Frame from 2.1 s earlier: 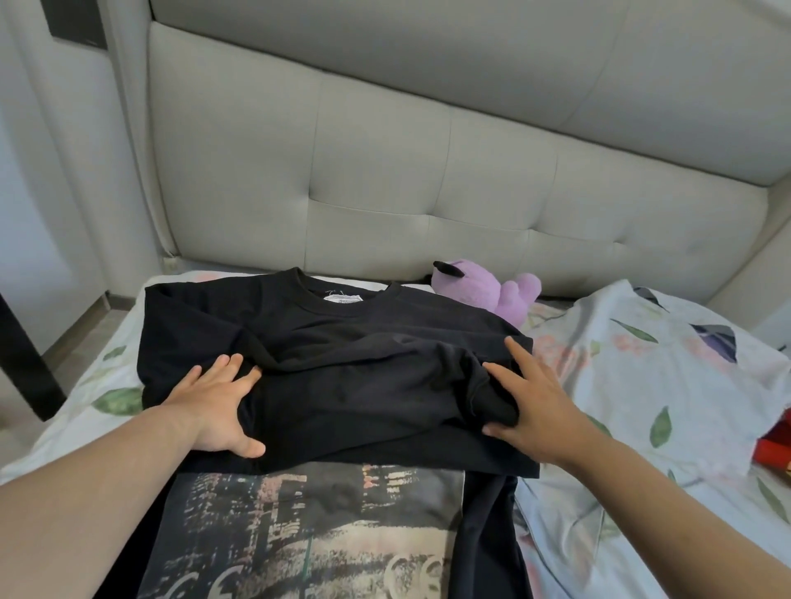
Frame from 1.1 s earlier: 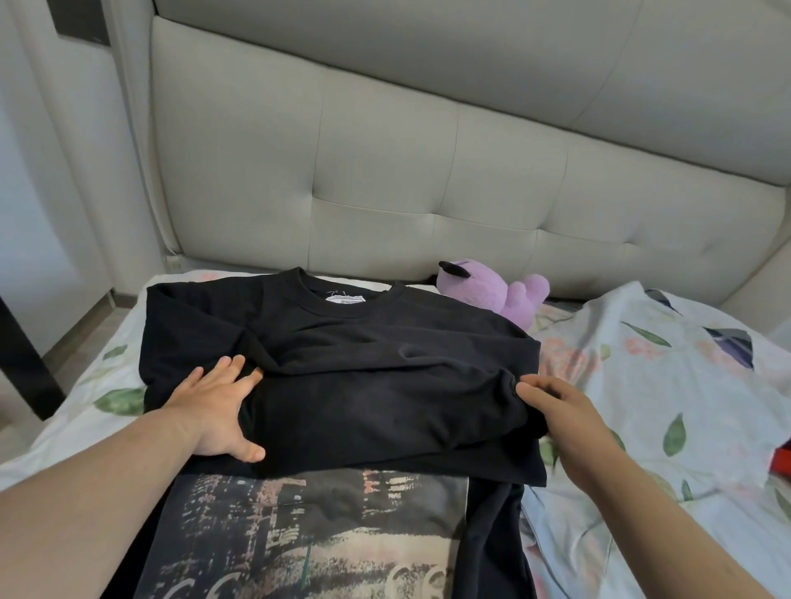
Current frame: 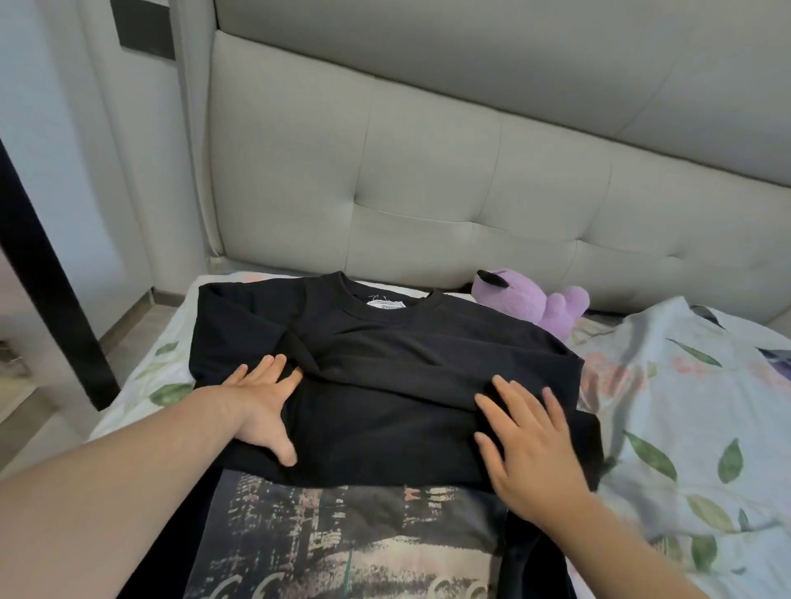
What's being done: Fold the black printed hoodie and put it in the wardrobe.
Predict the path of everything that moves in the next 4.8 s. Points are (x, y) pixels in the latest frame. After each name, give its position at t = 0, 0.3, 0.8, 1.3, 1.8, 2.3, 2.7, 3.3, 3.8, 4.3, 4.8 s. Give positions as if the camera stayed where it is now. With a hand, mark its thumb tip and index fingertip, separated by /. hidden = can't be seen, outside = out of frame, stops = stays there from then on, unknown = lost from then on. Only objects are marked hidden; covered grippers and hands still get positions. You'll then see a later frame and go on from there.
black printed hoodie: (377, 451) (378, 447) (378, 453) (377, 454) (358, 544) outside outside hidden hidden hidden outside
left hand: (297, 458)/(299, 364) (317, 331)/(309, 317) (365, 393)/(358, 334) (366, 381)/(357, 334) (237, 499)/(217, 430) outside outside unknown
right hand: (484, 431)/(487, 396) (473, 369)/(474, 381) (440, 407)/(450, 368) (428, 395)/(440, 357) (558, 453)/(565, 409) outside outside outside unknown

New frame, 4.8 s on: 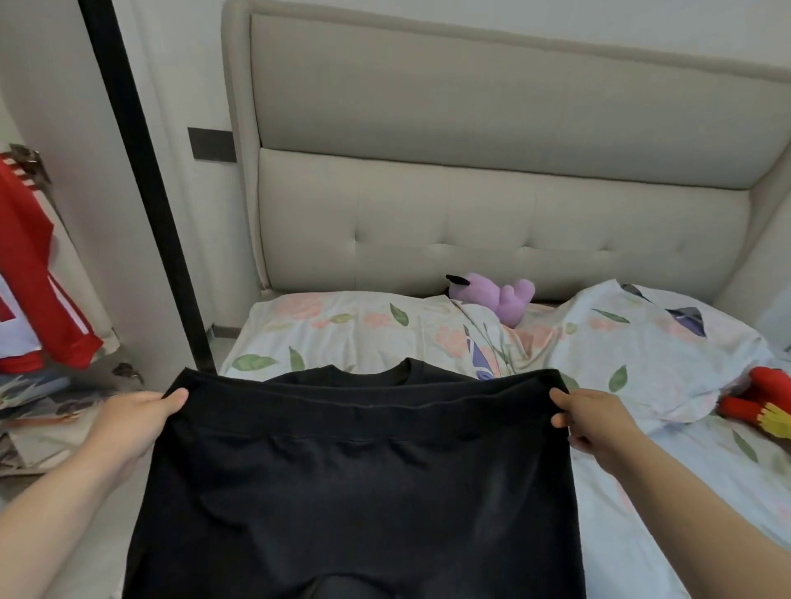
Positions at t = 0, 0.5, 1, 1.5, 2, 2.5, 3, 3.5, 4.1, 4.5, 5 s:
black printed hoodie: (358, 488) (358, 474) (357, 476) (362, 479) (358, 475) (371, 472) (341, 461) (353, 466) (271, 467) (280, 470) (269, 476)
left hand: (191, 386)/(193, 401) (219, 387)/(223, 407) (214, 510)/(202, 527) (212, 517)/(205, 502) (439, 463)/(428, 410) (500, 445)/(545, 430) (498, 446)/(512, 438) (389, 364)/(417, 367) (235, 421)/(229, 427) (248, 448)/(232, 452) (197, 486)/(191, 509)
right hand: (551, 394)/(554, 403) (495, 378)/(492, 383) (517, 475)/(528, 486) (530, 506)/(530, 519) (518, 471)/(521, 514) (515, 469)/(514, 507) (517, 473)/(513, 507) (406, 434)/(409, 409) (201, 502)/(211, 463) (300, 507)/(308, 479) (310, 508)/(345, 472)

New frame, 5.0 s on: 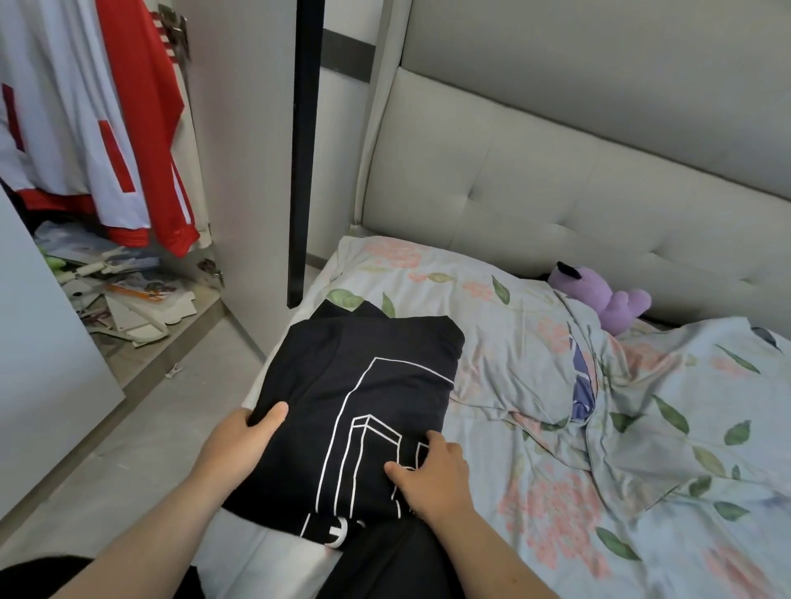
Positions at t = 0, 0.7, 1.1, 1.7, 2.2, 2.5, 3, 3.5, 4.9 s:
black printed hoodie: (352, 417) (335, 417) (312, 431) (296, 460) (290, 450) (295, 456) (280, 459) (210, 435) outside
left hand: (288, 406)/(275, 424) (272, 437)/(312, 496) (259, 468)/(243, 443) (224, 446)/(217, 454) (227, 430)/(218, 418) (244, 435)/(232, 426) (200, 449)/(193, 428) (103, 423)/(99, 397) outside
right hand: (388, 461)/(422, 435) (352, 449)/(343, 447) (297, 501)/(289, 503) (340, 424)/(358, 413) (345, 417)/(380, 414) (348, 431)/(356, 436) (373, 445)/(367, 435) (303, 420)/(307, 392) outside

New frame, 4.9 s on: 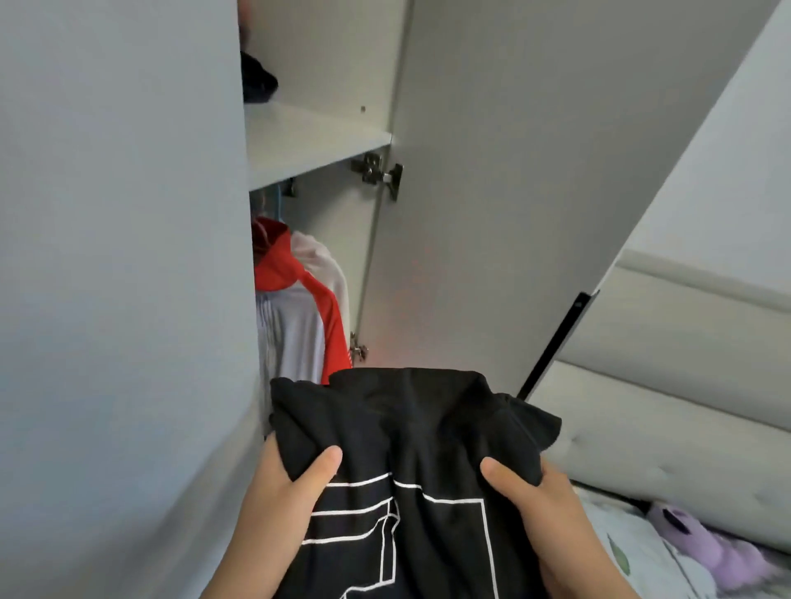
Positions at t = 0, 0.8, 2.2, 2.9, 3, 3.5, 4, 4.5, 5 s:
black printed hoodie: (408, 488) (501, 152) (300, 79) (270, 104) (269, 112) (266, 122) (263, 117) (260, 127) (266, 124)
left hand: (341, 445)/(320, 410) (379, 150)/(325, 104) (307, 50)/(248, 10) (275, 41)/(202, 13) (271, 56)/(198, 18) (269, 79)/(199, 42) (254, 71)/(149, 38) (251, 72)/(153, 50) (238, 73)/(190, 49)
right hand: (476, 467)/(482, 452) (554, 182)/(568, 169) (319, 18)/(324, 15) (277, 38)/(266, 42) (267, 57)/(252, 56) (266, 65)/(265, 80) (257, 67)/(262, 60) (251, 72)/(256, 77) (253, 75)/(236, 70)

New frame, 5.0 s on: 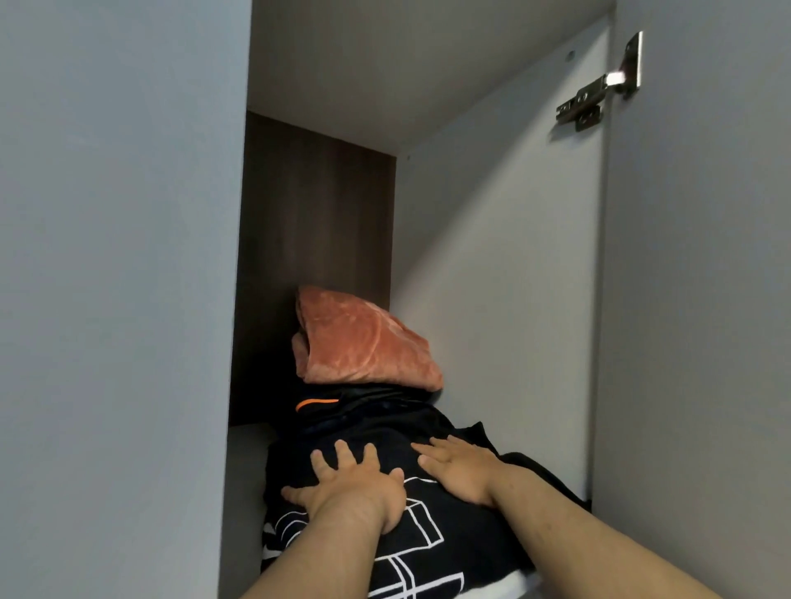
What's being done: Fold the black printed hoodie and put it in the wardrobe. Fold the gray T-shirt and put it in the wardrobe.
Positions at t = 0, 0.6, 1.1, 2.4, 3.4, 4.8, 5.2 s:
black printed hoodie: (414, 513) (394, 503) (388, 544) hidden hidden hidden hidden
left hand: (392, 466)/(366, 437) (452, 465)/(428, 453) outside unknown
right hand: (416, 454)/(411, 439) (475, 468)/(474, 459) outside unknown

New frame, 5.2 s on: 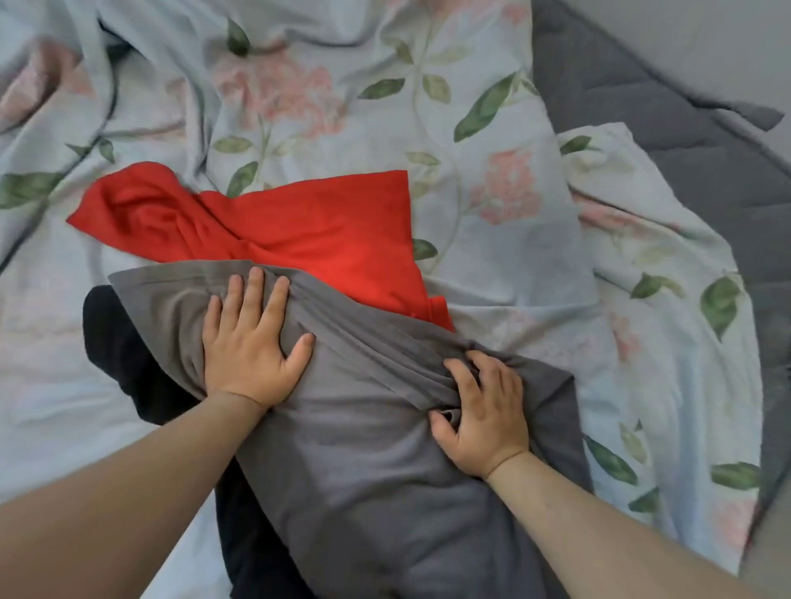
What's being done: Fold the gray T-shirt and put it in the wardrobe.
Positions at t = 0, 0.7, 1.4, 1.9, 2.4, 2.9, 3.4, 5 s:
gray T-shirt: (377, 438) (381, 427) outside hidden outside outside hidden outside
left hand: (307, 332)/(279, 282) (304, 332)/(273, 295) (199, 486)/(163, 492) unknown
right hand: (433, 410)/(450, 361) (439, 408)/(456, 361) outside unknown

